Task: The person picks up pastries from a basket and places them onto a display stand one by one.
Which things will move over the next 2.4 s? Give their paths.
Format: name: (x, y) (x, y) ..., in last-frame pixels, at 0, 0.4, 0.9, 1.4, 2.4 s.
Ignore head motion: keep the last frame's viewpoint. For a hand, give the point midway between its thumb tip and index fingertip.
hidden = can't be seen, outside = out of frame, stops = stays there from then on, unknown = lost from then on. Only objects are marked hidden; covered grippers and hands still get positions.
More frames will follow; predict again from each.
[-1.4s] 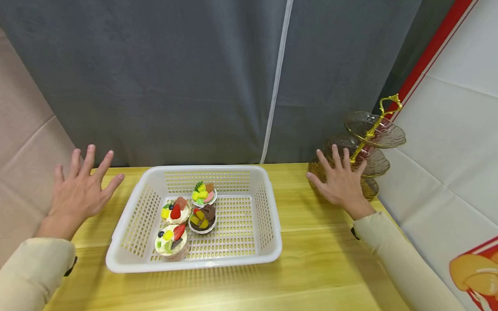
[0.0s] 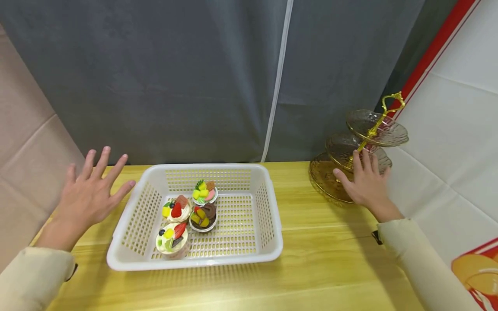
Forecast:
left hand: (125, 170) (141, 184) (150, 206) (150, 225) unknown
right hand: (349, 160) (357, 156) (363, 147) (364, 141) unknown

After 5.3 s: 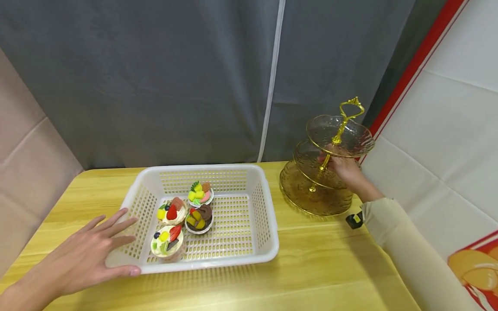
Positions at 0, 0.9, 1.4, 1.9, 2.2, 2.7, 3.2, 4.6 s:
right hand: (326, 149) (321, 150) (318, 152) (319, 157) (320, 162) (303, 171) (263, 188) (204, 213)

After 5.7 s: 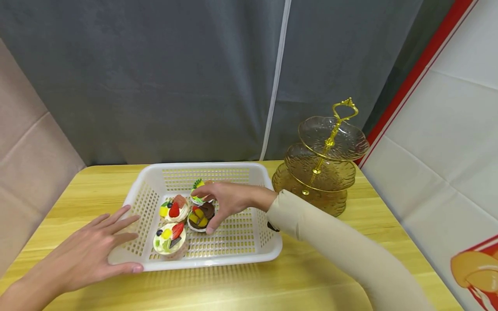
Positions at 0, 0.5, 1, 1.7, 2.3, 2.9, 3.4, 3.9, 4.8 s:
chocolate cupcake with orange fruit: (202, 218) (202, 218) (199, 219) (197, 221) (196, 221) (195, 219) (194, 213) (198, 206) (230, 185)
right hand: (197, 215) (200, 217) (198, 223) (196, 227) (195, 226) (194, 225) (193, 219) (196, 212) (227, 189)

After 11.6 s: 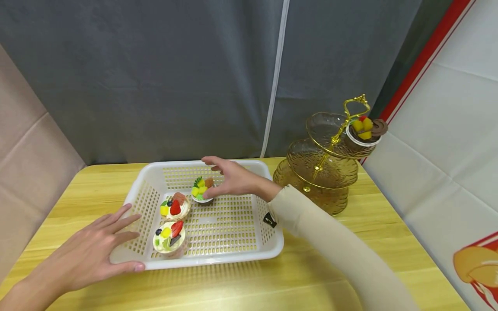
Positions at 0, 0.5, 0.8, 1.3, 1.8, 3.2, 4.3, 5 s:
cupcake with yellow, green and pink toppings: (203, 190) (203, 190) (204, 190) (203, 190) (199, 194) (197, 191) (209, 185) (232, 180)
right hand: (200, 179) (198, 187) (200, 187) (199, 191) (198, 194) (194, 195) (203, 190) (227, 185)

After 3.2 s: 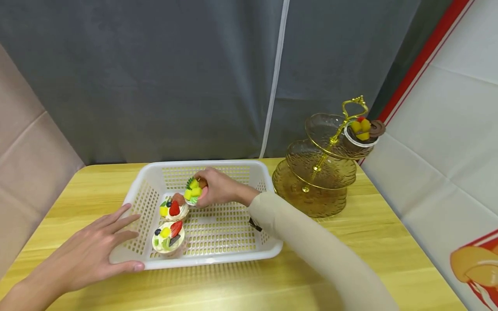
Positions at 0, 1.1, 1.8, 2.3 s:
cupcake with yellow, green and pink toppings: (196, 191) (208, 185) (231, 180) (261, 164)
right hand: (193, 195) (203, 190) (226, 185) (257, 166)

